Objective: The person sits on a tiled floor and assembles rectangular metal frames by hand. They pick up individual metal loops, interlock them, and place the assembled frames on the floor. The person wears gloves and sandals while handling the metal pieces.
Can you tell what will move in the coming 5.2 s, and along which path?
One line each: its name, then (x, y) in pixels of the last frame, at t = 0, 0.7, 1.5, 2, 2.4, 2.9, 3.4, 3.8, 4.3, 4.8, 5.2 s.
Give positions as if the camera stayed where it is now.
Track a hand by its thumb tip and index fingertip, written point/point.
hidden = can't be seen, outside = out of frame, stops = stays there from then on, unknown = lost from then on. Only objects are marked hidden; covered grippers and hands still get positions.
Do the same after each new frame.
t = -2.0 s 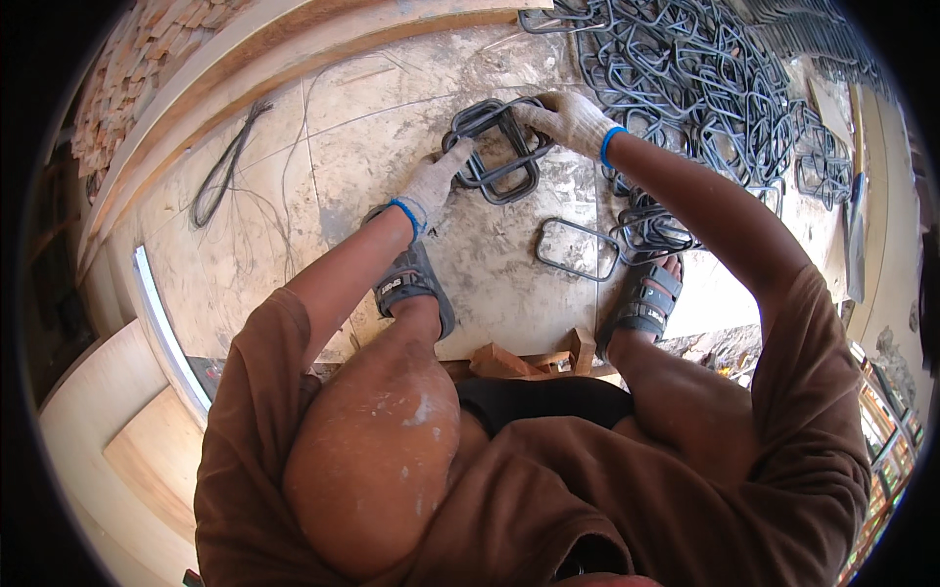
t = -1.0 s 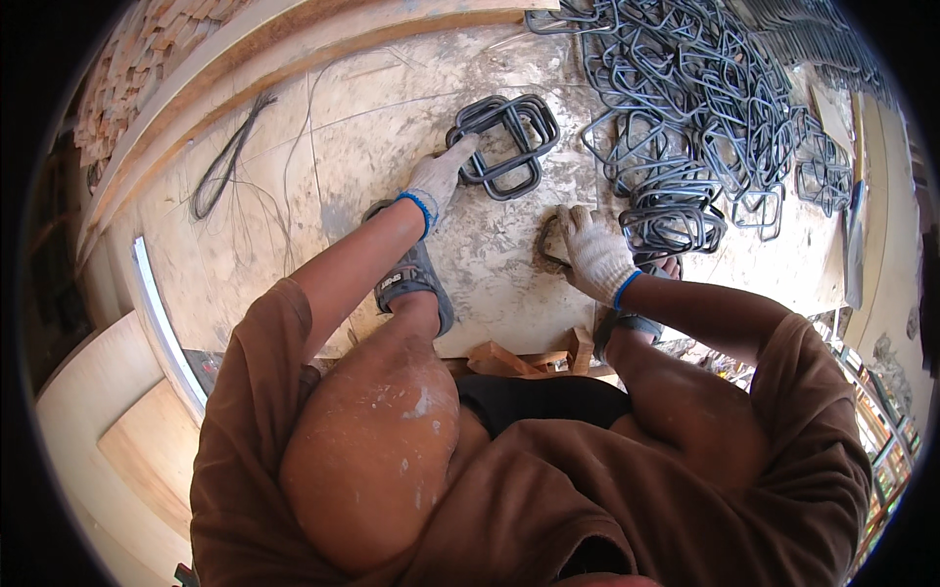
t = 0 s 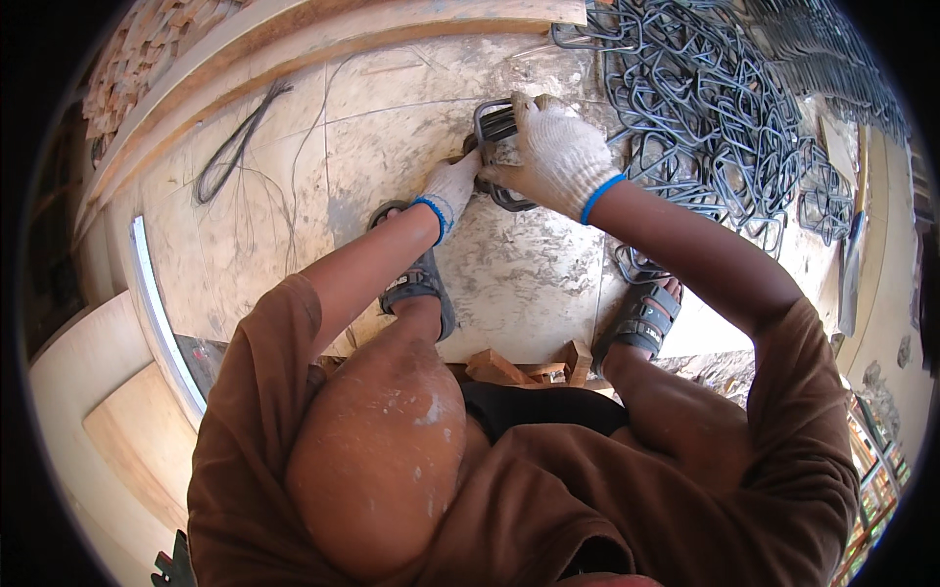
rectangular metal loop: hidden hidden hidden (658, 202) (656, 210) (632, 210) (576, 257) (575, 255) (547, 166) (512, 148) (531, 162)
left hand: (480, 145)/(484, 168) (476, 145)/(486, 158) (487, 146)/(482, 159) (472, 140)/(475, 151) (470, 143)/(477, 152) (473, 133)/(477, 145) (473, 135)/(474, 147) (477, 131)/(478, 151) (480, 123)/(494, 149) stops
right hand: (498, 170)/(525, 106) (524, 201)/(477, 112) (638, 238)/(631, 177) (653, 224)/(655, 174) (663, 207)/(666, 195) (642, 215)/(645, 211) (575, 267)/(574, 221) (589, 286)/(578, 228) (581, 196)/(551, 130) (541, 168)/(536, 152) (542, 158)/(529, 145)

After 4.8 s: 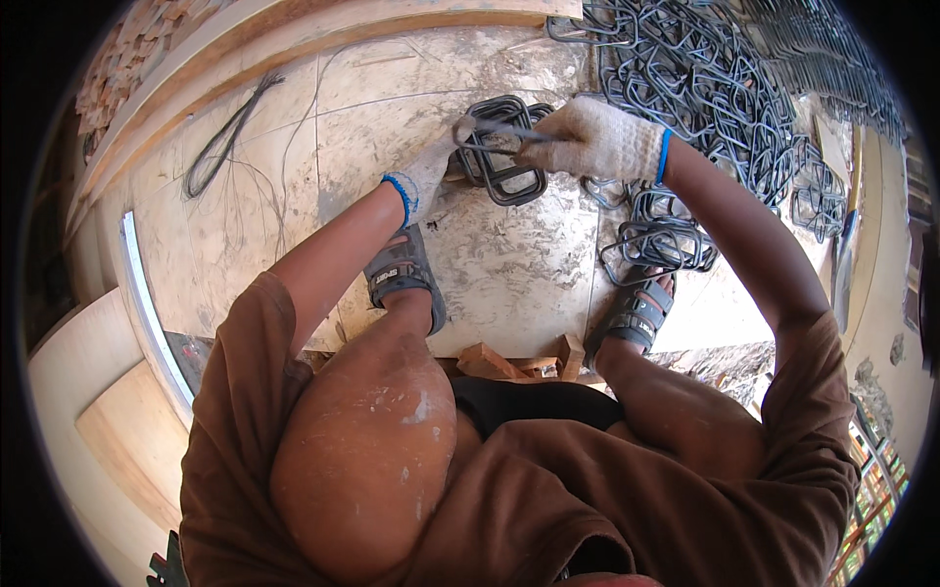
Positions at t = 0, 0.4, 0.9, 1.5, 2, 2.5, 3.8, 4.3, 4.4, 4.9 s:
rectangular metal loop: (507, 139) (525, 154) (533, 154) (527, 146) (520, 143) (568, 110) (510, 148) stops
left hand: (469, 112)/(491, 145) (467, 112)/(485, 147) (475, 116)/(487, 145) (472, 110)/(492, 132) (470, 112)/(490, 137) (475, 110)/(497, 133) (462, 147)/(491, 163) (506, 193)/(511, 215) (502, 191)/(508, 212) (508, 188)/(526, 218)
right hand: (536, 160)/(531, 144) (536, 150)/(523, 137) (528, 135)/(521, 128) (573, 161)/(539, 82) (565, 153)/(523, 88) (566, 158)/(587, 129) (545, 164)/(487, 118) (549, 156)/(493, 113) (551, 158)/(494, 115) (531, 168)/(491, 108)

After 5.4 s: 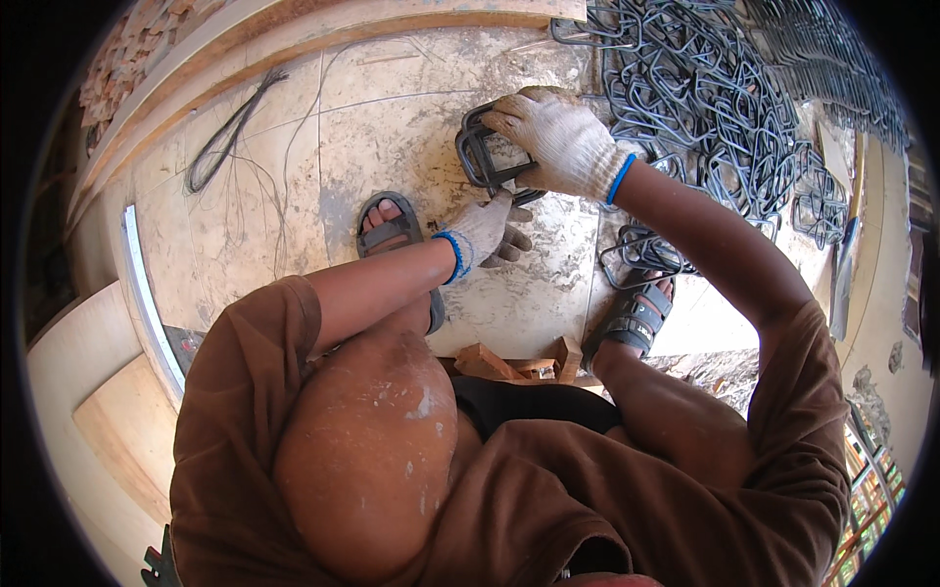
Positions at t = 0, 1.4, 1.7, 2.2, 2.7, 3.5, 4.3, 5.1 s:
left hand: (508, 185)/(529, 218) (503, 192)/(499, 218) (466, 165)/(458, 165) (470, 139)/(481, 152) (473, 132)/(480, 155) (474, 140)/(483, 153) (481, 137)/(466, 152) (464, 144)/(462, 162)
right hand: (522, 175)/(488, 116) (538, 143)/(562, 117) (538, 137)/(554, 125) (547, 124)/(563, 138) (555, 130)/(558, 130) (546, 111)/(571, 81) (503, 142)/(499, 83) (565, 118)/(567, 106)

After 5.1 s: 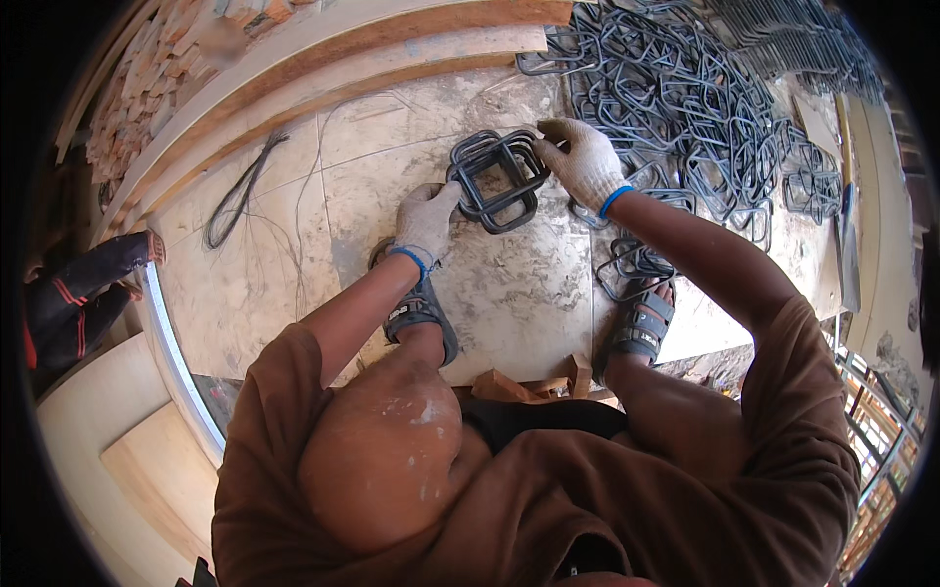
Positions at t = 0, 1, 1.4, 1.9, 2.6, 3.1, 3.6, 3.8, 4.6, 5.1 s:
rectangular metal loop: hidden (638, 162) (573, 183) (490, 163) stops
right hand: (544, 141)/(545, 129) (645, 160)/(643, 159) (597, 193)/(583, 181) (554, 204)/(536, 195) (545, 214)/(529, 188) (545, 210)/(544, 198) (546, 208)/(541, 200) (546, 212)/(538, 204) (546, 207)/(532, 195) (542, 209)/(532, 196)

